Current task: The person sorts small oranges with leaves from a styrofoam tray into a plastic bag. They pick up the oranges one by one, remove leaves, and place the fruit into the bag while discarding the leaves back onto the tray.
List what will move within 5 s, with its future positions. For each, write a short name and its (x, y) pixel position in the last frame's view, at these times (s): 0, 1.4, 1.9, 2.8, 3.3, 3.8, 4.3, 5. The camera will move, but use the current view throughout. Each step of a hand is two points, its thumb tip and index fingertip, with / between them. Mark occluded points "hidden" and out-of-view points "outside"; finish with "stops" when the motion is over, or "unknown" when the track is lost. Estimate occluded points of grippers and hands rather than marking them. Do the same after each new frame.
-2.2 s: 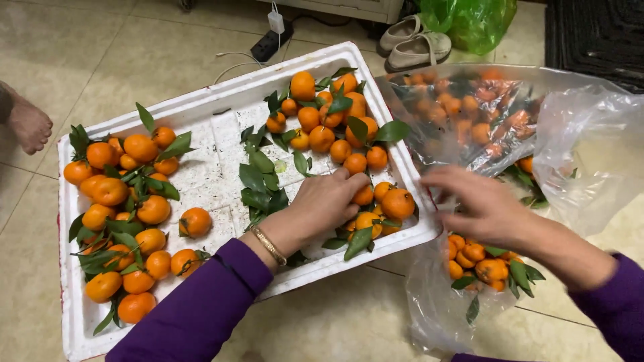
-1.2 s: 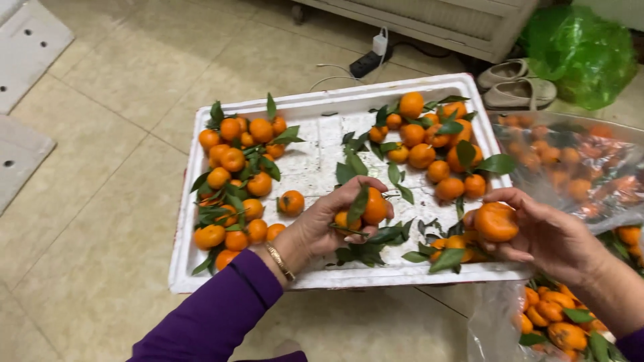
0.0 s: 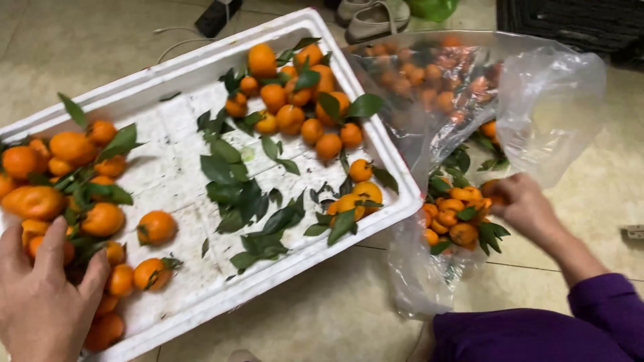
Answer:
leafy bunch of oranges: (45, 244) (85, 283) stops
small yellowish orange: (349, 206) (304, 181) (298, 174) (268, 198) (286, 206) (303, 213) (300, 193) (313, 200)
small orange with a leaf: (360, 170) (380, 149) (382, 150) (404, 164) (416, 172) (419, 173) (419, 166) (447, 150)
yellowish orange: (367, 195) (367, 195) (367, 195) (365, 195) (378, 178) (396, 165) (394, 155) (438, 127)
small orange with a stem: hidden (338, 215) (338, 215) (338, 215) (337, 214) (336, 193) (324, 167) (356, 171)
left hand: (95, 250)/(57, 217) (293, 171)/(312, 163) (289, 165)/(292, 159) (289, 179)/(276, 179) (327, 227)/(342, 202) (331, 201)/(334, 178) (304, 179)/(316, 151) (345, 174)/(348, 160)
right hand: (493, 206)/(488, 191) (388, 167)/(363, 137) (406, 157)/(373, 136) (380, 191)/(367, 182) (410, 169)/(364, 161) (417, 166)/(379, 142) (412, 156)/(380, 132) (454, 96)/(416, 103)

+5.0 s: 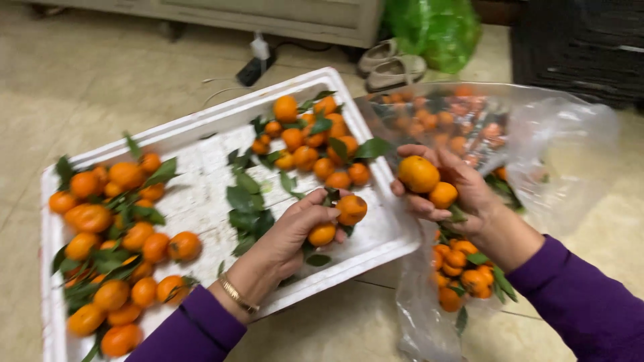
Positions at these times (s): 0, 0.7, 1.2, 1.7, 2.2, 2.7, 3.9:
small yellowish orange: (322, 234) (434, 279) (425, 278) (421, 277) (420, 280) (434, 289) (61, 220)
small orange with a leaf: (443, 194) (524, 215) (527, 227) (491, 255) (477, 252) (469, 245) hidden
yellowish orange: (418, 174) (513, 189) (510, 202) (468, 241) hidden hidden hidden
small orange with a stem: (351, 209) (444, 296) (436, 296) stops
left hand: (339, 211)/(344, 198) (446, 262)/(441, 253) (435, 261)/(426, 254) (430, 259)/(426, 250) (421, 252)/(426, 249) (448, 258)/(447, 259) (75, 225)/(65, 205)
right hand: (437, 147)/(404, 151) (536, 171)/(494, 169) (543, 185)/(494, 184) (471, 231)/(458, 226) (474, 228)/(459, 237) (472, 262)/(456, 235) (347, 206)/(332, 184)

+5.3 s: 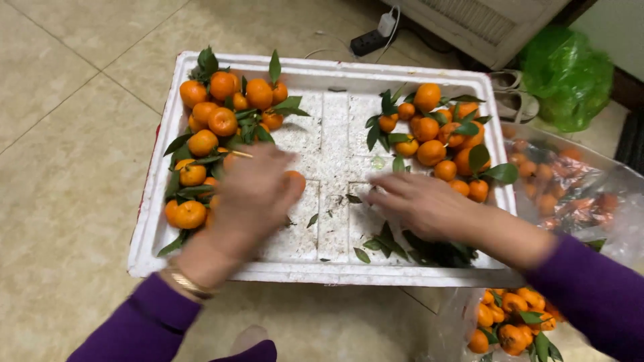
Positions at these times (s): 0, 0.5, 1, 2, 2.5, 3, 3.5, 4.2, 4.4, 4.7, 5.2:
pile of loose green leaves: (428, 246) (453, 240) (447, 243) stops
small orange: (458, 188) (450, 189) (438, 168) (414, 194) (593, 289) hidden hidden hidden hidden hidden hidden
small orange: (445, 171) (445, 171) (445, 171) (445, 171) (445, 171) (445, 171) (444, 149) (507, 181) (504, 183) (500, 209) (491, 219)
pair of oranges on a stem: (428, 141) (428, 141) (428, 141) (428, 141) (428, 141) (428, 141) (428, 141) (438, 136) (438, 145) (456, 165) (462, 188)
left hand: (299, 178)/(296, 155) (415, 243)/(427, 228) (430, 188)/(422, 178) (432, 221)/(423, 178) (475, 219)/(486, 189) (391, 168)/(399, 154) (401, 150)/(405, 135) (431, 132)/(439, 119) (427, 147)/(439, 136) (449, 173)/(450, 155) (457, 201)/(448, 166)
right hand: (395, 209)/(372, 199) (458, 200)/(451, 188) (433, 187)/(447, 156) (427, 200)/(424, 181) (596, 300)/(590, 278) (531, 248)/(534, 236) (432, 167)/(452, 145) (522, 201)/(509, 161) (519, 185)/(496, 168) (498, 178)/(487, 163) (476, 206)/(477, 173)

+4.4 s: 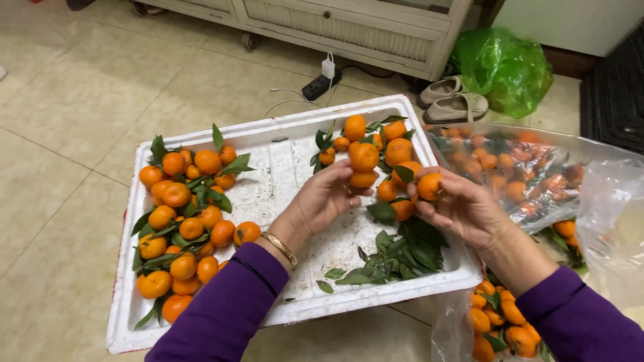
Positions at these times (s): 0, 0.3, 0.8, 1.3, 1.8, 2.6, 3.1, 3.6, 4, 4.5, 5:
small orange: (431, 186) (433, 211) (425, 223) (436, 222) (555, 258) (534, 283) (480, 256) (407, 237) (530, 272) hidden hidden
pair of oranges on a stem: (363, 166) (380, 180) (384, 201) (392, 206) (497, 240) (508, 297) hidden hidden hidden hidden hidden
small orange with a leaf: (387, 190) (387, 190) (387, 190) (387, 190) (387, 190) (387, 190) (387, 190) (387, 190) (387, 190) (378, 180) (360, 185)
small orange: (401, 209) (401, 209) (401, 209) (401, 209) (401, 209) (401, 209) (401, 209) (401, 209) (401, 209) (401, 209) (398, 193)
left hand: (352, 170)/(365, 158) (370, 191)/(376, 173) (377, 214)/(368, 184) (370, 204)/(376, 191) (374, 208)/(381, 194) (354, 206)/(357, 195) (426, 258)/(438, 224) (415, 257)/(415, 217) (357, 218)/(368, 193) (377, 179)/(381, 168) (357, 175)/(371, 169)
right hand: (441, 185)/(420, 175) (419, 183)/(411, 172) (406, 214)/(401, 183) (423, 211)/(405, 185) (529, 245)/(511, 217) (544, 285)/(524, 268) (492, 275)/(465, 238) (426, 247)/(407, 221) (531, 291)/(518, 275) (473, 228)/(471, 220) (405, 188)/(390, 176)

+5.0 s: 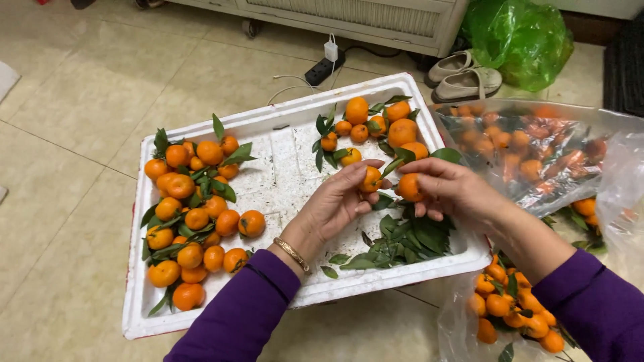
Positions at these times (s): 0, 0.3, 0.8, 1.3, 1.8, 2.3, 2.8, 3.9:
small orange with a leaf: (369, 179) (361, 193) (370, 208) (380, 225) (366, 221) (365, 220) (374, 237) (345, 215)
small orange: (411, 187) (422, 187) (410, 195) (398, 202) (379, 197) (378, 197) (383, 209) (346, 196)
small orange with a leaf: hidden hidden hidden hidden (424, 183) (428, 189) (415, 190) (348, 177)
large orange: (413, 155) (413, 155) (413, 155) (413, 155) (413, 155) (413, 155) (413, 155) (405, 167)
left hand: (366, 169)/(381, 162) (359, 169)/(369, 180) (410, 205)/(400, 181) (388, 188)/(404, 190) (379, 191)/(389, 180) (369, 184)/(390, 175) (404, 208)/(400, 190) (342, 170)/(357, 176)
right hand: (417, 181)/(401, 168) (440, 179)/(414, 167) (415, 214)/(410, 174) (415, 210)/(409, 177) (433, 188)/(432, 177) (430, 201)/(428, 170) (429, 202)/(415, 177) (411, 185)/(396, 157)

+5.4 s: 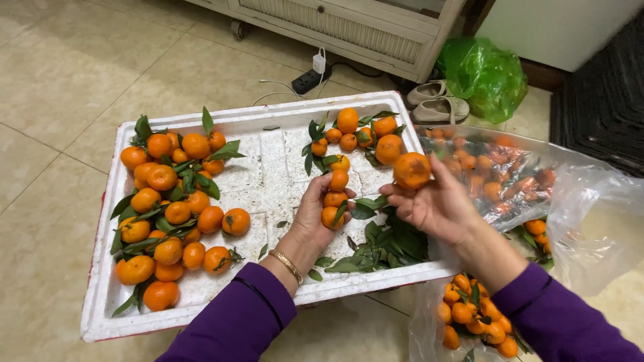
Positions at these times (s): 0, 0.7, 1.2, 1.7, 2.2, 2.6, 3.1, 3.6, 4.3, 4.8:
small orange with a leaf: (333, 217) (289, 207) hidden hidden hidden hidden hidden hidden hidden hidden
small orange: (335, 199) (298, 188) hidden hidden hidden hidden hidden hidden hidden hidden
small orange with a leaf: (338, 180) (305, 164) (107, 167) hidden hidden hidden hidden hidden hidden hidden
large orange: (412, 171) (489, 287) hidden hidden hidden hidden hidden hidden hidden hidden
large wrinkled orange: (388, 149) (388, 149) (388, 149) (388, 149) (386, 148) (379, 167) (358, 200) (347, 216) (347, 220) (347, 224)
left hand: (330, 175)/(346, 180) (294, 159)/(308, 166) (111, 165)/(100, 163) (178, 275)/(164, 253) (198, 284)/(200, 260) (221, 264)/(220, 243) (345, 216)/(339, 175) (340, 233)/(339, 192) (347, 243)/(336, 191) (350, 242)/(341, 193)
right hand: (436, 155)/(399, 173) (488, 290)/(489, 272) unknown

